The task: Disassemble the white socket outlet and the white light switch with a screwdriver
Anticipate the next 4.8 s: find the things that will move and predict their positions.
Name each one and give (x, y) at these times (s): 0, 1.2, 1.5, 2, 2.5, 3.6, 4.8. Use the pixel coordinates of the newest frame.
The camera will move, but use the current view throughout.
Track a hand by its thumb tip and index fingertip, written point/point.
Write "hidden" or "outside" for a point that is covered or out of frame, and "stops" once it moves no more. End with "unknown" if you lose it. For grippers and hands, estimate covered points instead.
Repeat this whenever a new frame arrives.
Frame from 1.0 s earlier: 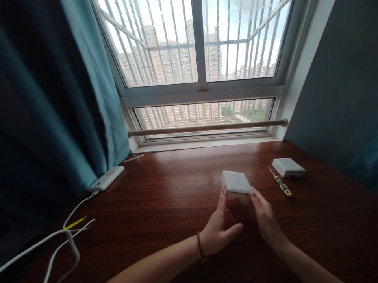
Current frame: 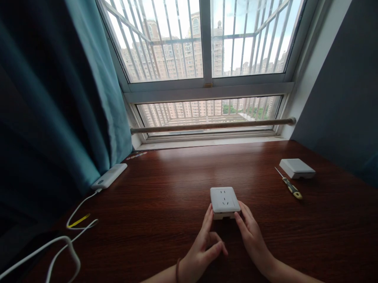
white square cover frame: (224, 200) (224, 202) (224, 202) (223, 202) (224, 201) (227, 203) (255, 177)
left hand: (221, 245)/(216, 208) (214, 226)/(217, 210) (210, 219)/(208, 205) (216, 223)/(216, 204) (216, 226)/(215, 203) (213, 231)/(220, 216) (218, 212)/(214, 186)
right hand: (237, 212)/(233, 201) (234, 215)/(233, 202) (234, 215)/(235, 200) (234, 217)/(235, 198) (234, 216)/(234, 197) (239, 211)/(240, 199) (257, 185)/(252, 183)

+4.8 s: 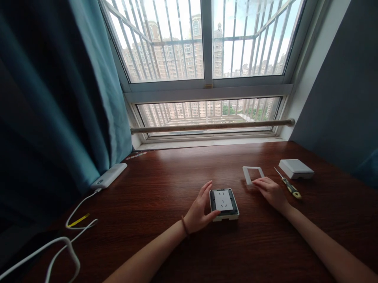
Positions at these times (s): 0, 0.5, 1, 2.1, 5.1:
yellow and black screwdriver: (289, 186) (289, 186) (289, 186) (284, 178) hidden
left hand: (218, 211)/(214, 185) (216, 209)/(215, 189) (216, 209)/(215, 189) (219, 218)/(214, 190) (219, 219)/(214, 189)
right hand: (257, 184)/(251, 182) (258, 186)/(254, 185) (258, 186)/(255, 185) (284, 181)/(287, 180) unknown

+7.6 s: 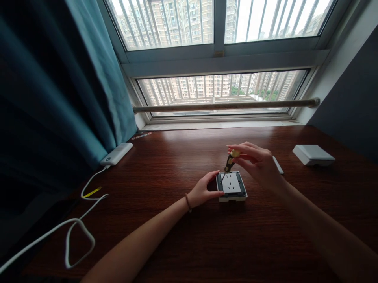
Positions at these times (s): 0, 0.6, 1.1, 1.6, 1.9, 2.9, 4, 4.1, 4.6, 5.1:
yellow and black screwdriver: (229, 165) (225, 165) (226, 161) (227, 161) (230, 161) (230, 161) (210, 159) (209, 157) (212, 158) (218, 156)
left hand: (224, 195)/(222, 171) (224, 195)/(222, 172) (224, 195)/(222, 171) (224, 195)/(222, 171) (224, 195)/(222, 172) (223, 193)/(221, 168) (218, 153)/(213, 142) (217, 155)/(212, 141) (223, 161)/(216, 142) (225, 164)/(223, 149)
right hand: (235, 158)/(229, 146) (229, 160)/(220, 153) (230, 154)/(223, 144) (233, 155)/(226, 144) (233, 150)/(230, 144) (231, 153)/(229, 144) (232, 197)/(227, 169) stops

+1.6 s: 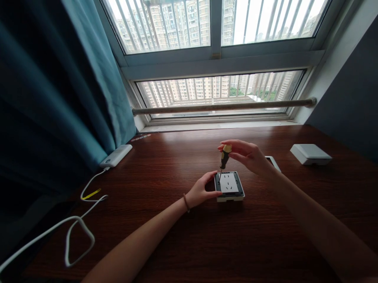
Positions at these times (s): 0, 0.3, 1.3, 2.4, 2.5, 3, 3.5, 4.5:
yellow and black screwdriver: (224, 161) (226, 161) (226, 161) (207, 159) (207, 157) (209, 158) (215, 157) (211, 161)
left hand: (222, 195)/(220, 171) (222, 195)/(220, 172) (221, 193)/(219, 168) (215, 153)/(210, 143) (214, 155)/(209, 141) (220, 161)/(213, 142) (222, 164)/(220, 149) (226, 170)/(220, 155)
right hand: (229, 155)/(222, 144) (229, 150)/(227, 144) (228, 153)/(225, 144) (229, 197)/(225, 169) stops

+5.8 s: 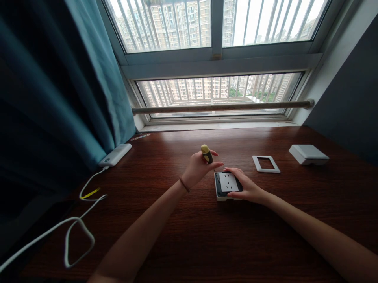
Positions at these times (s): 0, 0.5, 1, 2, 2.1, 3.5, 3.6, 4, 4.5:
yellow and black screwdriver: (209, 158) (213, 160) (204, 170) (207, 171) (207, 171) (213, 174) (213, 174) (208, 169) (164, 151)
left hand: (223, 165)/(218, 157) (224, 169)/(221, 161) (217, 169)/(212, 173) (218, 176)/(213, 177) (217, 176)/(213, 177) (220, 186)/(220, 183) (220, 186)/(220, 183) (218, 178)/(218, 175) (169, 153)/(166, 153)
right hand: (229, 196)/(225, 170) (229, 196)/(225, 169) (227, 190)/(222, 180) (220, 180)/(216, 180) (220, 180)/(215, 180) (242, 200)/(230, 162) (242, 205)/(233, 163) (239, 203)/(233, 166) (238, 203)/(232, 167)

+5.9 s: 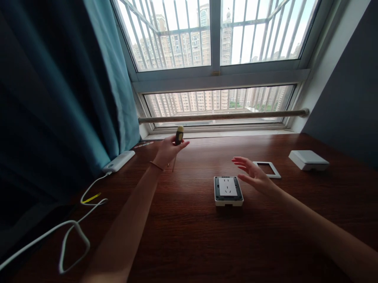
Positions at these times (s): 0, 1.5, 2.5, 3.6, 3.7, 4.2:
yellow and black screwdriver: (178, 143) (245, 159) stops
left hand: (189, 144)/(184, 144) (232, 200)/(233, 176) (232, 199)/(233, 177) unknown
right hand: (237, 176)/(233, 159) (244, 161)/(246, 155) (243, 167)/(244, 157) (245, 148)/(243, 142) (246, 153)/(241, 140) (240, 153)/(250, 147)

